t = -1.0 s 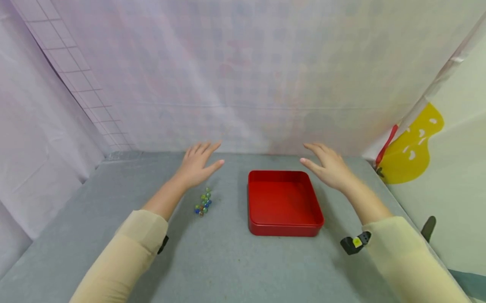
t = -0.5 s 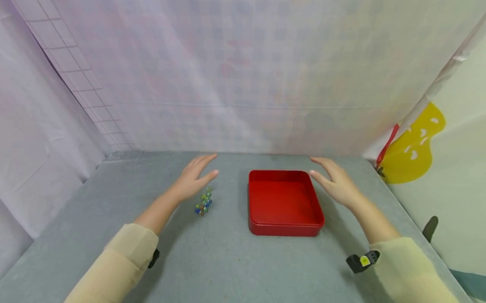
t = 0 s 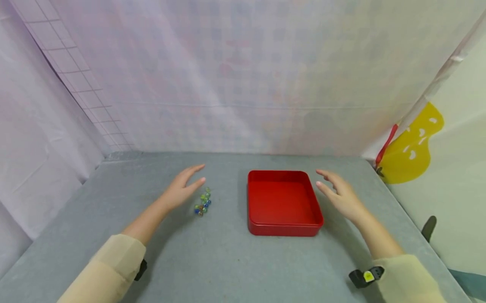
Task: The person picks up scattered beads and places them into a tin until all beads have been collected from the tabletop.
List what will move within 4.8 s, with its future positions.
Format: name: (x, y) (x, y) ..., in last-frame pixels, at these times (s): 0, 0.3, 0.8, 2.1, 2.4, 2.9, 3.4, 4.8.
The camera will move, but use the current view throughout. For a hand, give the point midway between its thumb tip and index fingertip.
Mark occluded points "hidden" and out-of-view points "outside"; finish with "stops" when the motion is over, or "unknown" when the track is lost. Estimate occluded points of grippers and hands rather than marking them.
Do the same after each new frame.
left hand: (213, 171) (207, 178) (201, 187) (204, 202) (205, 204) (206, 205) (205, 205) (205, 197)
right hand: (321, 177) (322, 182) (323, 188) (321, 198) stops

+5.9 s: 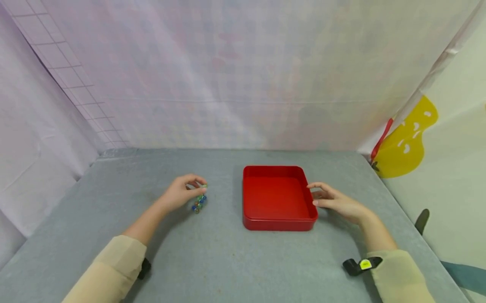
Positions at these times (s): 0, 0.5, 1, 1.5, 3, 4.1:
yellow-green glass bead: (205, 186) (215, 186) (225, 185) (234, 184) (262, 186) (265, 190)
left hand: (215, 186) (225, 185) (234, 185) (244, 186) (269, 187) (272, 190)

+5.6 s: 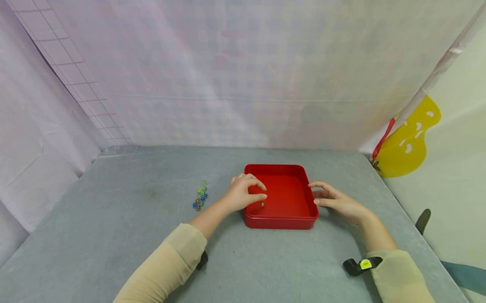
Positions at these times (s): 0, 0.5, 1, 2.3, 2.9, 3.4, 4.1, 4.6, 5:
left hand: (272, 192) (271, 190) (265, 186) (245, 188) (231, 191) (221, 194) (207, 197) (200, 199) (204, 204)

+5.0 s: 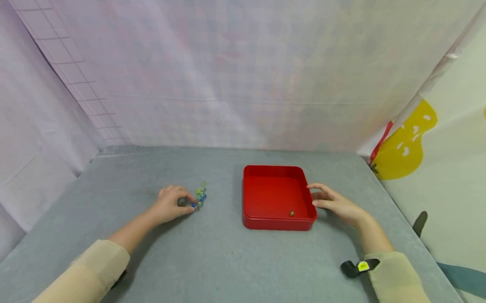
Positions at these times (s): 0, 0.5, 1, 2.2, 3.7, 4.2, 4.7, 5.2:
blue glass bead: (194, 205) (194, 205) (194, 205) (194, 195) (224, 186) (236, 184) (248, 185) (256, 185)
left hand: (203, 205) (203, 205) (203, 206) (204, 196) (233, 187) (244, 185) (255, 186) (263, 186)

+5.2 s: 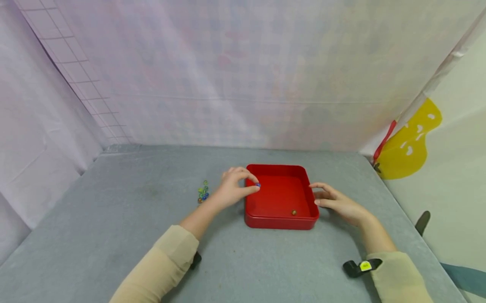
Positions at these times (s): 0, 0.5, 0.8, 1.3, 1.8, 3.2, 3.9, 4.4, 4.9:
blue glass bead: (258, 184) (264, 187) (265, 189) (264, 191) (295, 215) stops
left hand: (265, 185) (271, 188) (272, 190) (271, 192) (271, 192) (261, 189) (250, 191) (243, 194) (230, 193)

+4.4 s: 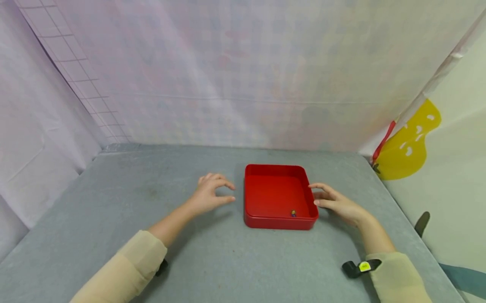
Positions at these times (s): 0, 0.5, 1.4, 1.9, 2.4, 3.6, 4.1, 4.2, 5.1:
dark amber glass bead: (198, 208) (198, 208) (198, 208) hidden hidden (197, 205) (197, 200) (197, 199) (201, 194)
left hand: (242, 194) (229, 193) (214, 195) (209, 199) (207, 204) (207, 206) (206, 203) (206, 201) (210, 195)

